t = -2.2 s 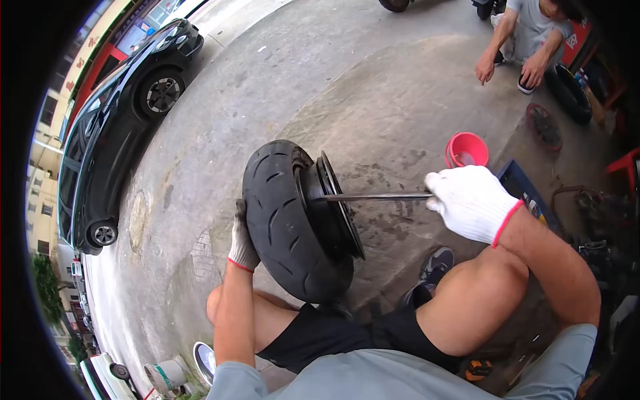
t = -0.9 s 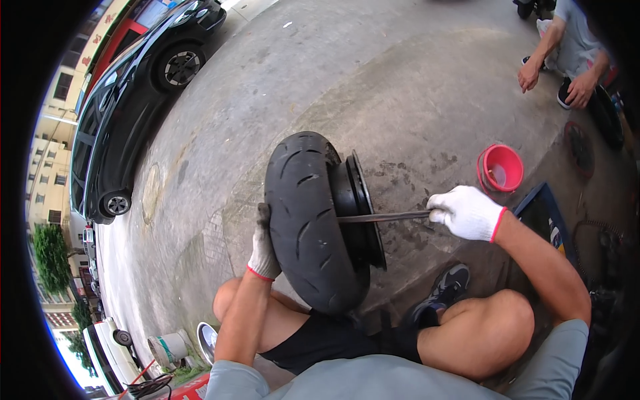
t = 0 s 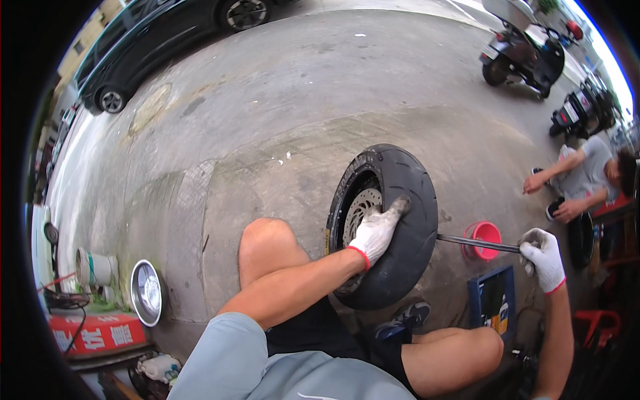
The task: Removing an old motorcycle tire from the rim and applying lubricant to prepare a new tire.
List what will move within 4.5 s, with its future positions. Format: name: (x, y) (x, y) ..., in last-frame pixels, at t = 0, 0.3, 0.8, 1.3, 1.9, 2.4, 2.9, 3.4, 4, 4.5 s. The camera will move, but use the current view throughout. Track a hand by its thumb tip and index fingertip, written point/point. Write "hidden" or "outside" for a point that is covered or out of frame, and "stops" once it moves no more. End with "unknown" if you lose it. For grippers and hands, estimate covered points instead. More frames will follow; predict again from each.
worn black tire: (382, 226) (372, 224) (367, 235) (353, 247) (345, 269) (329, 256) (344, 241) (364, 221) stops
black wheel rim with brake disc: (362, 220) (346, 217) (342, 230) (369, 223) (382, 221) (384, 215) stops
long steel tire lever: (485, 245) (469, 193) (445, 170) (444, 147) (430, 122) (453, 144) (463, 160) (437, 160) (456, 158) (389, 109)
left hand: (402, 198)/(381, 209) (372, 191)/(359, 210) (391, 198)/(372, 207) (397, 206)/(375, 209) (381, 209)/(371, 207) (348, 178)/(344, 179) unknown
right hand: (522, 247)/(520, 247) (523, 159)/(515, 166) (484, 118)/(480, 127) (472, 110)/(468, 121) (424, 110)/(427, 120) (438, 109)/(446, 121) (451, 116)/(456, 125) (432, 122)/(437, 121) (436, 317)/(431, 318) outside

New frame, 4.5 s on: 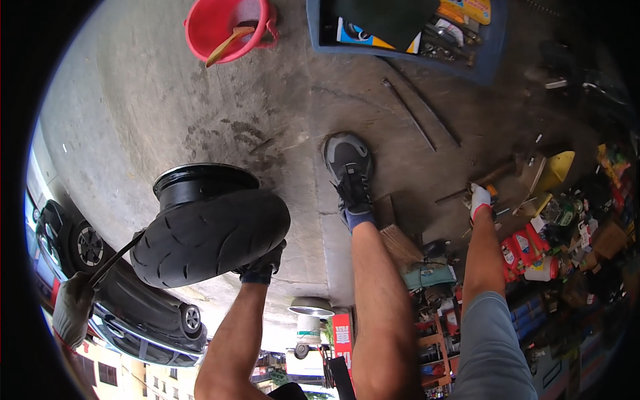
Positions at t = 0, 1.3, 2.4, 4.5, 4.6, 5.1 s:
long steel tire lever: (113, 261) (109, 269) (166, 295) (141, 233) (132, 221) (119, 182)
wooden-handled hammer: (497, 173) (518, 181) (258, 322) (355, 263) (409, 251) (466, 169)
left hand: (92, 296)/(98, 290) (108, 301)/(101, 287) (174, 324)/(177, 326) (144, 256)/(145, 258) (128, 239)/(132, 246) (111, 193)/(109, 203)
right hand: (473, 183)/(472, 182) (508, 196)/(506, 199) (315, 331)/(317, 311) (392, 275)/(398, 276) (422, 268)/(428, 269) (462, 189)/(478, 195)

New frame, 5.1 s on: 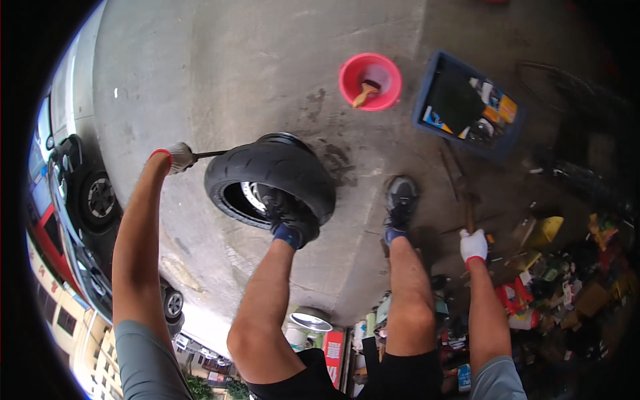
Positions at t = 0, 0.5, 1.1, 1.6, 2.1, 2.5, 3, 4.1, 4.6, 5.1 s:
worn black tire: (270, 185) (270, 185) (268, 181) (268, 190) (268, 191) (267, 190) (264, 228) (273, 244) (286, 254) (286, 251)
long steel tire lever: (208, 154) (220, 147) (213, 149) (211, 158) (214, 147) (260, 123) (236, 149) (275, 201) (370, 250) (278, 266)
wooden-handled hammer: (469, 215) (491, 209) (456, 209) (456, 209) (456, 209) (456, 209) (456, 209) (456, 209) (456, 209) hidden
left hand: (195, 159)/(190, 166) (203, 152)/(197, 159) (193, 152)/(190, 155) (192, 169)/(191, 169) (196, 173)/(192, 180) (245, 147)/(241, 153) (224, 202)/(221, 201) (270, 258)/(260, 249) (271, 300)/(271, 291) (273, 308)/(265, 298)
right hand: (464, 229)/(474, 235) (480, 220)/(490, 222) (280, 132)/(293, 140) (283, 146)/(294, 155) (284, 155)/(294, 166) (277, 153)/(287, 164) (258, 203)/(268, 203) (265, 226)/(263, 222) (358, 241)/(354, 244) (280, 275)/(283, 266)

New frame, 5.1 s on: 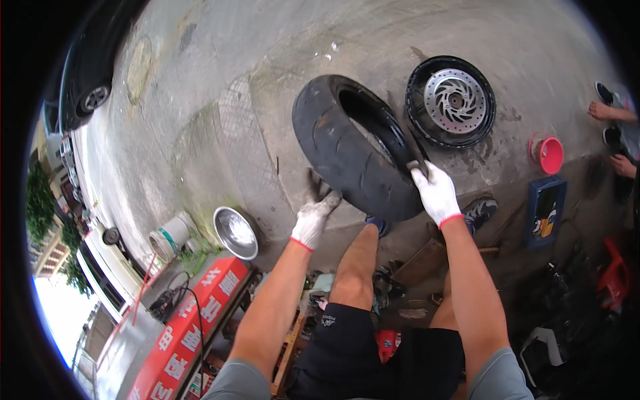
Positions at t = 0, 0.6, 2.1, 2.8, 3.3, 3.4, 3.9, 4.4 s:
worn black tire: (358, 148) (316, 146) (246, 152) stops
long steel tire lever: (422, 160) (282, 162) (507, 166) (512, 230) hidden hidden hidden hidden
left hand: (341, 193)/(323, 169) (284, 155)/(277, 162) (442, 220)/(440, 212) (484, 197)/(487, 186) (498, 189)/(498, 177) (495, 189)/(495, 178) (502, 178)/(501, 169) (491, 190)/(492, 173)
right hand: (418, 171)/(418, 166) (376, 160)/(377, 165) (515, 185)/(514, 182) (518, 186)/(515, 184) (509, 202)/(507, 201) (506, 203)/(504, 202) (499, 211)/(497, 210) (488, 266)/(487, 265)

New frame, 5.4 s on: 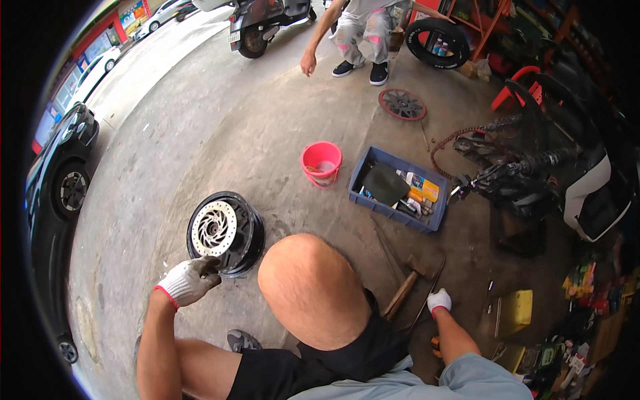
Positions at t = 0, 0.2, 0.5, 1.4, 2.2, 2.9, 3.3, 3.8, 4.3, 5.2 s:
new black tire with white lettering: (437, 43) (437, 43) (437, 43) (437, 43) (168, 188) (237, 233) (225, 223) (248, 203) (243, 196) (243, 194)
blue plastic tool crate: (399, 189) (399, 189) (399, 189) (399, 189) (399, 189) (399, 189) (399, 189) (397, 185) (409, 206) (368, 166)
left hand: (218, 279)/(216, 264) (215, 279)/(216, 264) (216, 276)/(215, 260) (240, 130)/(220, 95) (201, 187)/(161, 179) (230, 211)/(211, 202) (227, 215)/(184, 190) (217, 213)/(183, 187) (217, 201)/(182, 179) (215, 203)/(182, 182)
right hand: (431, 293)/(437, 294) (431, 263)/(436, 261) (412, 168)/(415, 163) outside (226, 115)/(232, 147) (253, 181)/(247, 186) (295, 152)/(299, 147) (384, 215)/(392, 208) (404, 236)/(408, 234) (317, 176)/(317, 171)

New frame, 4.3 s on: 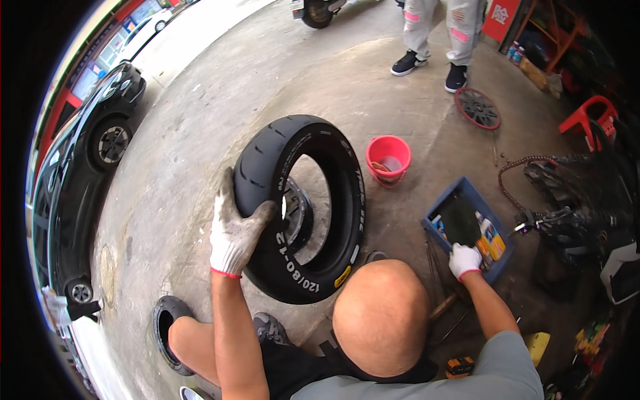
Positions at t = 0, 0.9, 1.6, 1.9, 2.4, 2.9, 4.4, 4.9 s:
small red bucket: (388, 159) (387, 158) (445, 173) (440, 187) stops
small wooden-handled brush: (380, 166) (380, 166) (380, 166) (437, 183) (437, 174) (442, 176) (366, 174) (352, 250)
left hand: (266, 206)/(226, 172) (264, 207)/(226, 175) (264, 204)/(226, 172) (263, 204)/(225, 173) (270, 202)/(228, 169) (268, 201)/(230, 166) (265, 192)/(230, 162) (268, 192)/(230, 163)
right hand: (453, 254)/(457, 252) (378, 173)/(379, 167) (435, 180)/(437, 167) (433, 186)/(436, 182) (436, 180)/(436, 180) (442, 179)/(441, 179) (366, 175)/(364, 169) (359, 253)/(355, 249)

